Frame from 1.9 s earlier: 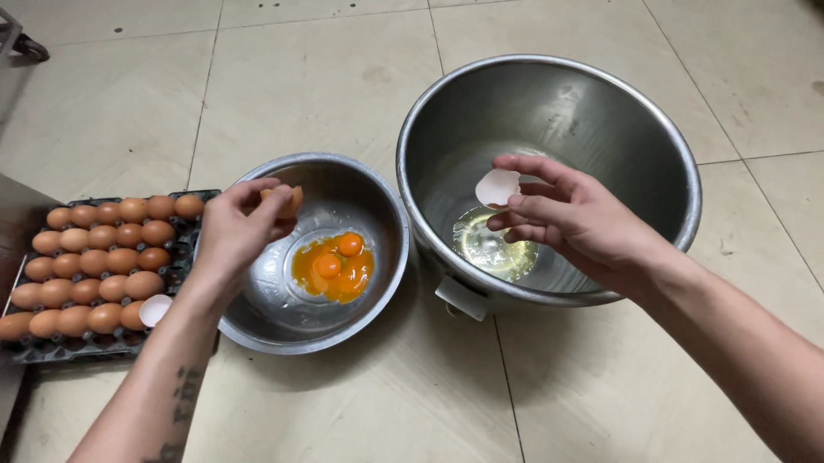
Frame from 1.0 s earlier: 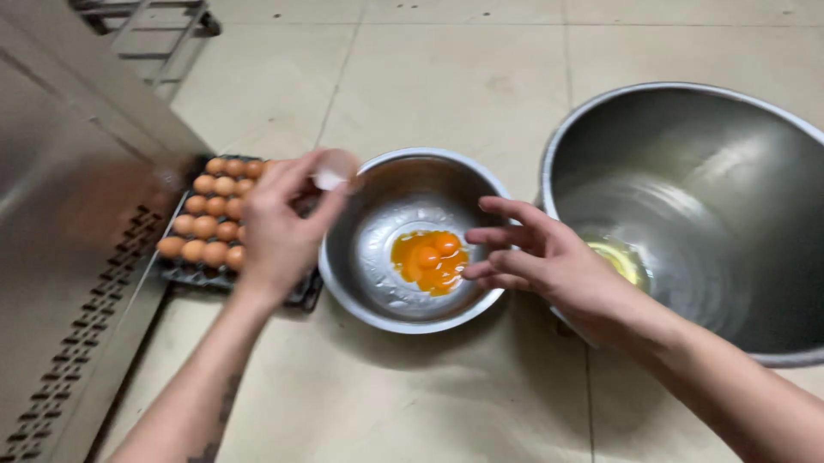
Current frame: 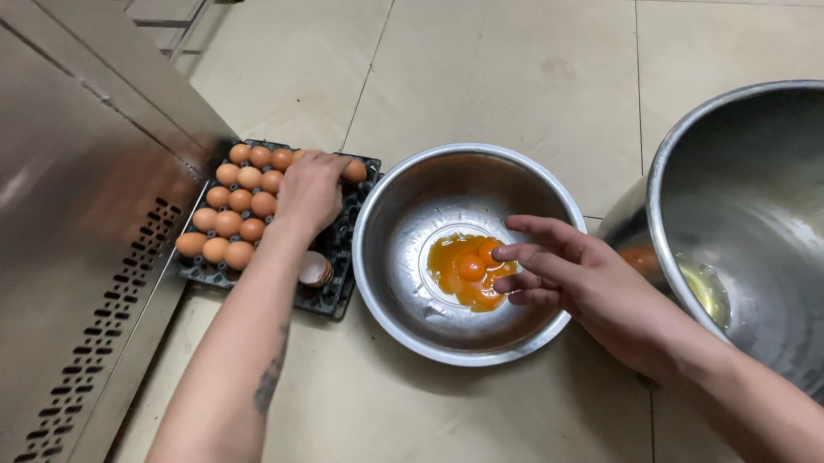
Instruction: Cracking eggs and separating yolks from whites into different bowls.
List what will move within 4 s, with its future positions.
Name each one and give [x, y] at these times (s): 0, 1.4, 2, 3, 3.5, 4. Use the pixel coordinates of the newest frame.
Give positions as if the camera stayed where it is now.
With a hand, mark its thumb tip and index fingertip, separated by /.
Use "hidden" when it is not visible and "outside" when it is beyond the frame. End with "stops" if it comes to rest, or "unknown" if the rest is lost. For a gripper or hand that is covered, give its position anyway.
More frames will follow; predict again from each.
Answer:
brown egg: [353, 170] [692, 336] [803, 371] [808, 376] [809, 372] [801, 358]
left hand: [334, 177]/[346, 159] [724, 371]/[723, 305] [786, 422]/outside [791, 427]/outside [789, 422]/outside [782, 418]/outside
right hand: [523, 248]/[509, 224] [768, 359]/[730, 314] [756, 436]/[710, 370] [758, 436]/[713, 376] [758, 435]/[713, 374] [758, 432]/[705, 365]

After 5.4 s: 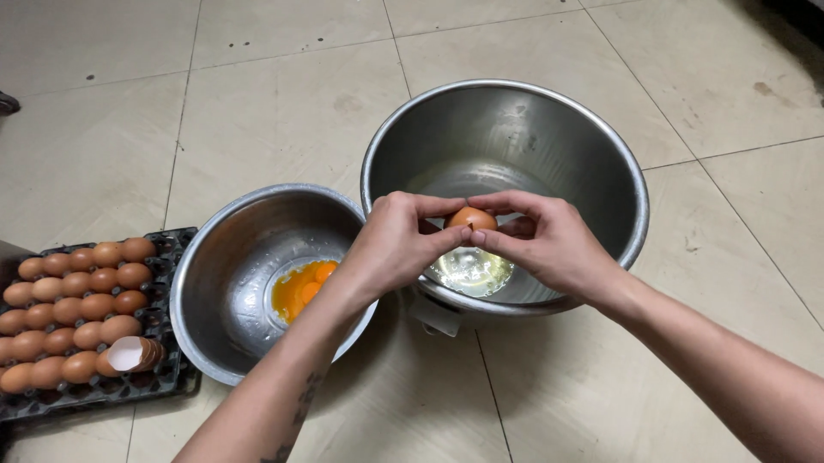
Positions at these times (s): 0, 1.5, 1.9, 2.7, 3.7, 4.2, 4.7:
brown egg: [471, 223] [473, 203] [464, 196] [410, 181] [455, 194] [419, 180] [465, 207]
left hand: [469, 234]/[465, 202] [448, 194]/[457, 188] [438, 187]/[453, 179] [418, 194]/[427, 147] [456, 208]/[458, 163] [425, 194]/[428, 149] [465, 222]/[473, 179]
right hand: [474, 238]/[468, 209] [493, 200]/[487, 177] [495, 192]/[480, 177] [510, 188]/[495, 170] [503, 201]/[494, 179] [504, 197]/[491, 174] [498, 198]/[485, 172]

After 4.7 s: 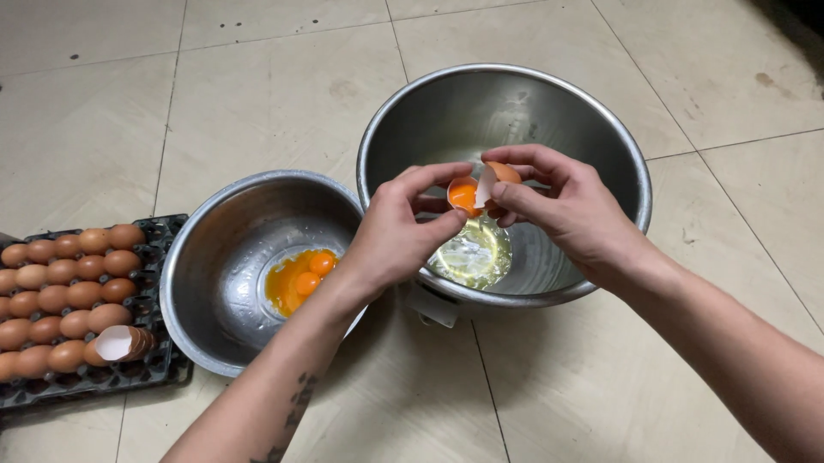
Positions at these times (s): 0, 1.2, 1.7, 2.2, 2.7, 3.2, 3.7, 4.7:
brown egg: [465, 197] [447, 191] [454, 192] [440, 179] [434, 177] [307, 191] [250, 224] [200, 194]
brown eggshell half: [497, 184] [492, 193] [532, 166] [486, 230] [500, 215] [496, 199] [475, 205] [197, 199]
left hand: [465, 212]/[473, 168] [449, 211]/[458, 162] [454, 205]/[455, 165] [442, 195]/[439, 150] [440, 193]/[430, 149] [301, 195]/[304, 167] [266, 227]/[246, 203] [203, 210]/[182, 180]
right hand: [500, 188]/[486, 161] [498, 205]/[487, 164] [506, 184]/[505, 137] [475, 254]/[454, 160] [489, 239]/[477, 152] [495, 199]/[490, 162] [481, 211]/[468, 185] [344, 243]/[333, 178]

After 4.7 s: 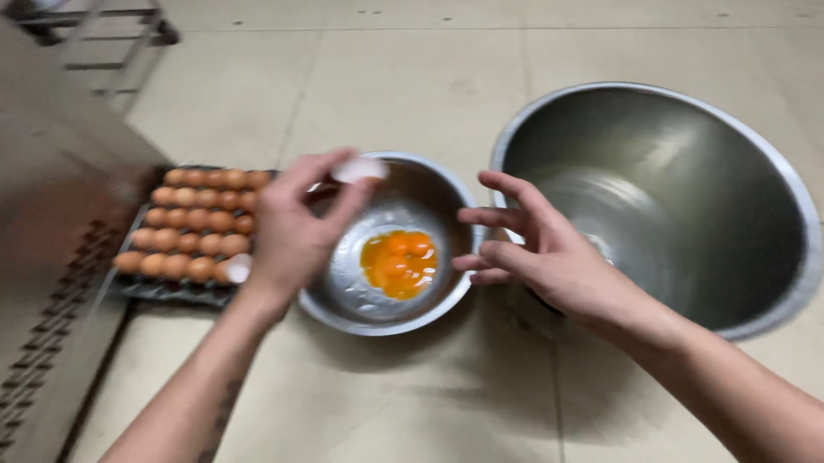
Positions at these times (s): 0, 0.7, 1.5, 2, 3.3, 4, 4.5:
brown egg: [359, 170] [244, 269] stops
brown egg: [223, 271] [223, 271] [202, 222] [462, 218] [593, 258] [591, 257] [588, 250]
left hand: [365, 185]/[351, 154] [202, 270]/[207, 251] [224, 229]/[197, 203] [465, 224]/[476, 189] [580, 302]/[618, 264] [578, 304]/[616, 263] [574, 294]/[610, 258]
right hand: [485, 242]/[479, 177] [423, 239]/[422, 213] [413, 220]/[409, 205] [569, 221]/[555, 197] [577, 321]/[554, 281] stops

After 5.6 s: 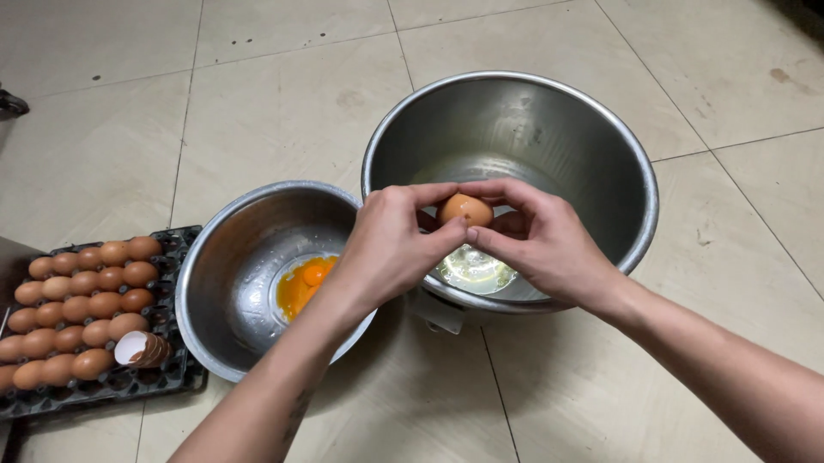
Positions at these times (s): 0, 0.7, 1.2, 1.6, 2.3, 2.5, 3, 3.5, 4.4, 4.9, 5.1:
brown egg: [466, 212] [471, 212] [469, 207] [443, 192] [457, 185] [426, 158] [446, 191] [445, 187] [448, 199] [434, 191] [433, 194]
brown eggshell half: hidden hidden hidden [510, 190] [483, 197] [483, 194] [488, 194] [516, 186] [489, 198] [513, 192] [490, 221]
left hand: [464, 224]/[454, 186] [471, 225]/[457, 187] [465, 212]/[452, 186] [422, 179]/[444, 183] [463, 198]/[455, 158] [432, 181]/[427, 133] [455, 213]/[457, 162] [449, 205]/[447, 160] [455, 219]/[457, 173] [438, 203]/[438, 166] [437, 203]/[437, 168]
right hand: [470, 232]/[460, 190] [478, 225]/[471, 197] [483, 217]/[480, 186] [510, 203]/[496, 169] [479, 219]/[492, 182] [486, 216]/[499, 178] [487, 215]/[497, 171] [504, 209]/[505, 163] [485, 220]/[486, 178] [498, 208]/[499, 139] [480, 242]/[456, 171]

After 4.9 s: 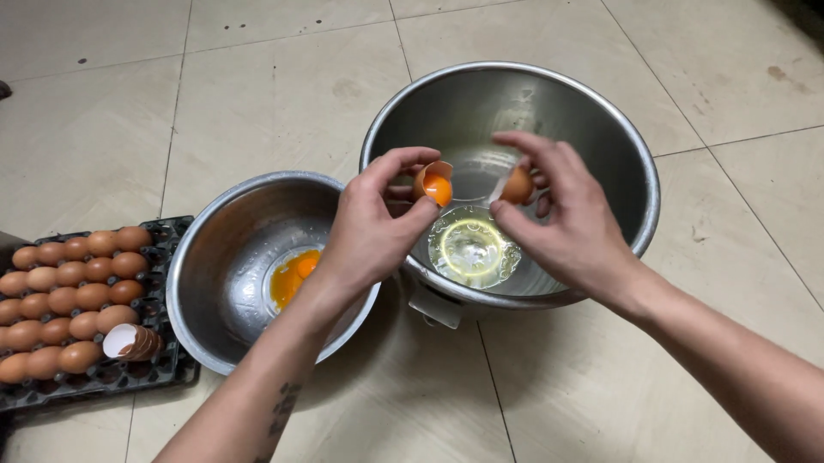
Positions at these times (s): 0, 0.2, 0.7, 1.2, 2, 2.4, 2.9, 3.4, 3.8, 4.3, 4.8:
brown egg: [433, 184] [431, 187] [432, 178] [414, 172] [252, 210] [407, 207] [432, 239] [442, 242] [445, 242] [452, 191] [88, 247]
brown eggshell half: [514, 185] [490, 215] [486, 234] [499, 208] [487, 197] [443, 201] [466, 187] [471, 196] [475, 184] [459, 194] [89, 251]
left hand: [437, 196]/[437, 158] [436, 196]/[436, 160] [441, 190]/[433, 153] [415, 180]/[409, 148] [266, 212]/[248, 188] [413, 226]/[404, 173] [439, 257]/[458, 174] [432, 253]/[458, 187] [436, 260]/[452, 211] [451, 221]/[453, 162] [106, 256]/[57, 223]
right hand: [498, 201]/[501, 131] [480, 237]/[456, 163] [478, 259]/[448, 180] [486, 233]/[492, 137] [488, 218]/[482, 177] [450, 228]/[436, 179] [478, 207]/[455, 160] [486, 209]/[450, 172] [496, 204]/[455, 167] [470, 219]/[453, 166] [337, 256]/[318, 193]

